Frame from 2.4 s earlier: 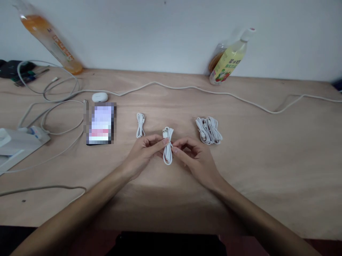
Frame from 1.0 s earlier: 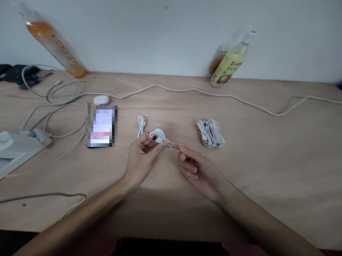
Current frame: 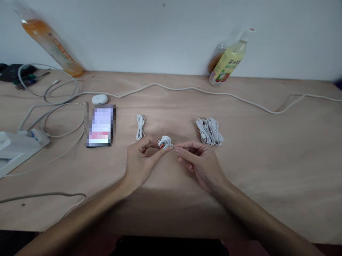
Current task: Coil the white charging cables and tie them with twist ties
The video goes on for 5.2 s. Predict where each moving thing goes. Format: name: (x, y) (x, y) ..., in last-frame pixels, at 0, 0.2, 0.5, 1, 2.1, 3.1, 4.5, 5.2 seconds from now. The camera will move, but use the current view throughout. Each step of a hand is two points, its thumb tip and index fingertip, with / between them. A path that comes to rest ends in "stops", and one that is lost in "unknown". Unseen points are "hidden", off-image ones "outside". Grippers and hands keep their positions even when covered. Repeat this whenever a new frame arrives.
coiled white USB charging cable: (165, 142) (166, 143) (168, 144) (171, 148) (171, 153) (169, 148) (172, 153) (172, 151)
left hand: (173, 146)/(162, 152) (177, 147)/(161, 155) (175, 148)/(167, 151) (177, 150)/(172, 152) (178, 149)/(176, 150) (175, 145)/(172, 147) (176, 146)/(173, 151) (175, 147)/(174, 149)
right hand: (174, 147)/(173, 149) (172, 150)/(174, 152) (174, 148)/(175, 152) (179, 148)/(176, 152) stops

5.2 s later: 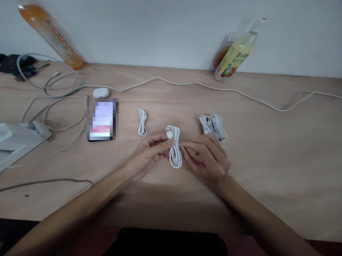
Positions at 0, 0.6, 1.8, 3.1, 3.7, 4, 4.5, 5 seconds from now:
coiled white USB charging cable: (174, 146) (174, 145) (152, 136) (153, 138) stops
left hand: (178, 142)/(176, 144) (177, 143)/(179, 143) (182, 144)/(176, 148) (178, 140)/(169, 145) stops

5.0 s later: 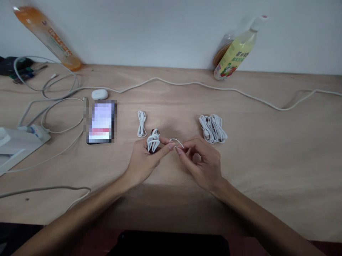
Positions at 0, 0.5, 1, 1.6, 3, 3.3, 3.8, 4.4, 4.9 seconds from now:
coiled white USB charging cable: (153, 142) (152, 140) (153, 140) (150, 138) (152, 141) (151, 134) (159, 138) (163, 141) (167, 146)
white twist tie: (176, 142) (178, 141) (177, 141) (176, 146) (174, 142) (176, 136) stops
left hand: (175, 144)/(172, 148) (173, 140)/(171, 147) (175, 142)/(171, 147) (169, 136)/(173, 142) (172, 142)/(171, 144) (165, 135)/(162, 130) (162, 133)/(165, 133) (164, 133)/(171, 131) (172, 136)/(180, 139)
right hand: (178, 148)/(179, 152) (179, 148)/(178, 151) (179, 147)/(177, 150) (183, 145)/(179, 148) (181, 144)/(179, 149) (182, 140)/(181, 144) (185, 134)/(182, 132) (183, 136)/(179, 136) (178, 139)/(174, 141)

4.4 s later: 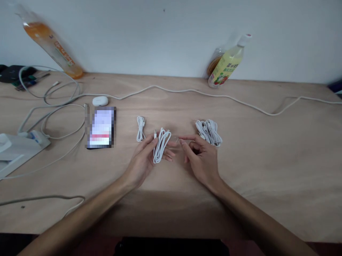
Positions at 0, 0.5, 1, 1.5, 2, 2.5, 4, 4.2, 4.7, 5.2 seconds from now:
coiled white USB charging cable: (161, 145) (165, 149) (165, 151) (165, 150) (166, 152) (168, 152) (173, 157) stops
left hand: (162, 138)/(169, 135) (170, 140)/(178, 143) (171, 142)/(175, 146) (168, 140)/(170, 136) (174, 145)/(165, 140) (171, 142)/(168, 142) (175, 148)/(177, 148) stops
right hand: (180, 140)/(177, 140) (176, 144)/(172, 145) (176, 143)/(179, 150) (177, 142)/(181, 149) (181, 142)/(182, 145) (176, 146)/(171, 150) (176, 146)/(175, 151) (178, 144)/(174, 150) (176, 147)/(175, 153) (175, 148)/(174, 154)

